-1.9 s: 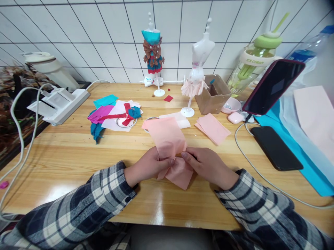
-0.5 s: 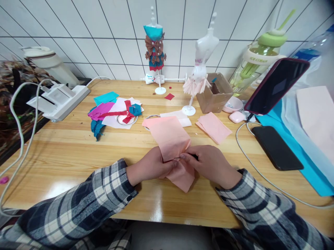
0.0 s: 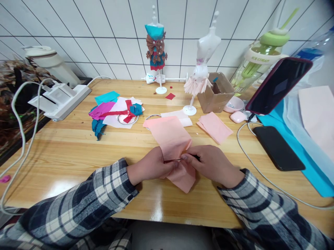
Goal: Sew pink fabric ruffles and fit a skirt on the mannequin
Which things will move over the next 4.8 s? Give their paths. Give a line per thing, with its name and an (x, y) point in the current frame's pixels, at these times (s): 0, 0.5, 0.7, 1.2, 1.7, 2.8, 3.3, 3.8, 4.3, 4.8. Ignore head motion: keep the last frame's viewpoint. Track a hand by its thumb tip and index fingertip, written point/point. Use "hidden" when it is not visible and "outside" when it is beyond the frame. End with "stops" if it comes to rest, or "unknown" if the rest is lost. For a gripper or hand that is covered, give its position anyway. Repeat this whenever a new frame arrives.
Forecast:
black thread snips: (189, 158) (188, 158) (188, 158) (188, 158) (186, 159) (183, 159) (182, 160) (180, 160) stops
left hand: (179, 163)/(184, 148) (180, 164)/(186, 148) (180, 164)/(186, 148) (179, 164)/(185, 148) (180, 164)/(188, 149) (178, 164)/(187, 152) (179, 164)/(188, 151) (179, 165)/(189, 156) (181, 165)/(191, 154) (178, 165)/(188, 152)
right hand: (183, 156)/(184, 161) (184, 157)/(186, 161) (183, 156)/(185, 161) (182, 157)/(185, 162) (180, 158)/(184, 162) (177, 158)/(181, 162) (178, 159)/(180, 161) (175, 160)/(177, 161) stops

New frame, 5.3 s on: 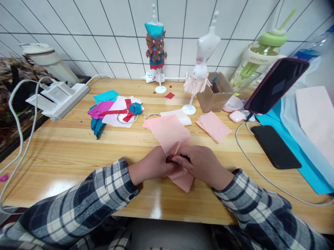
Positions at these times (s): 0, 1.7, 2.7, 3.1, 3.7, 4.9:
pink fabric sheet: (171, 140) (105, 135) (160, 102) (168, 98) (166, 102) (173, 109)
pink fabric piece: hidden (116, 168) (144, 136) (158, 119) stops
black thread snips: (178, 158) (212, 127) stops
left hand: (177, 163)/(187, 152) (105, 122)/(115, 121) (162, 108)/(155, 81) (163, 101)/(166, 103) (168, 110)/(161, 102) (167, 105)/(176, 105)
right hand: (173, 157)/(176, 160) (166, 142)/(165, 138) (176, 107)/(179, 108) (187, 102)/(188, 82) (177, 116)/(180, 117) (184, 110)/(183, 106)

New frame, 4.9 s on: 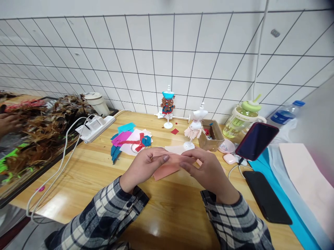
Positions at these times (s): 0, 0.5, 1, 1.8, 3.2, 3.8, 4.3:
pink fabric sheet: (174, 160) (176, 156) (191, 166) (165, 164) (167, 166) (169, 169) (170, 170)
black thread snips: (197, 178) (197, 178) hidden hidden (211, 169) (190, 180) (187, 181)
left hand: (170, 157)/(177, 156) (173, 172)/(177, 158) (179, 176)/(182, 172) (151, 153)/(166, 156) (164, 164)/(167, 161) (166, 168)/(169, 164) (168, 170)/(170, 167)
right hand: (180, 163)/(181, 158) (190, 158)/(190, 158) (213, 137)/(210, 134) (174, 160)/(174, 162) (206, 169)/(208, 171) (189, 170)/(188, 189) (189, 172)/(189, 191)

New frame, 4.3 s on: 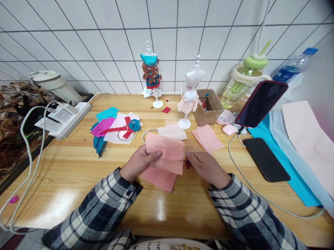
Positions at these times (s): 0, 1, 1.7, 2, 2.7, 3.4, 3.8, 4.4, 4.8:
left hand: (162, 154)/(165, 150) (162, 154)/(166, 149) (169, 162)/(168, 147) (169, 162)/(169, 148) (172, 165)/(171, 148) stops
right hand: (186, 152)/(189, 170) (186, 152)/(192, 169) (186, 152)/(192, 168) (187, 152)/(191, 170) (186, 153)/(187, 156) (185, 154)/(186, 157) (186, 154)/(187, 159) (188, 152)/(191, 159) (186, 154)/(187, 158)

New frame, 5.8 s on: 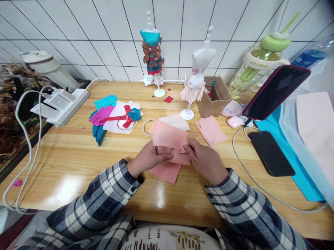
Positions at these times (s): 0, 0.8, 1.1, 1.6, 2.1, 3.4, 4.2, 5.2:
black thread snips: (185, 153) (184, 154) (183, 153) (181, 154) (180, 155) stops
left hand: (174, 155)/(173, 141) (176, 156)/(174, 136) (177, 156)/(174, 138) (177, 157)/(175, 139) (178, 159)/(177, 140) (179, 161)/(179, 145) (180, 163)/(181, 146) (183, 166)/(186, 158)
right hand: (185, 146)/(187, 149) (187, 145)/(191, 148) (185, 146)/(189, 149) (183, 148)/(188, 151) (183, 148)/(188, 152) (181, 150)/(188, 153) stops

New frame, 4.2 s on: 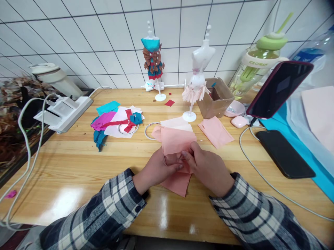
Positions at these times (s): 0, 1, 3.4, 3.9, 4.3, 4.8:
left hand: (185, 166)/(185, 148) (189, 169)/(191, 160) unknown
right hand: (185, 153)/(191, 155) (184, 152)/(189, 154) (189, 146)/(193, 153) (190, 146)/(193, 153) (188, 147)/(191, 155) (186, 149)/(189, 155)

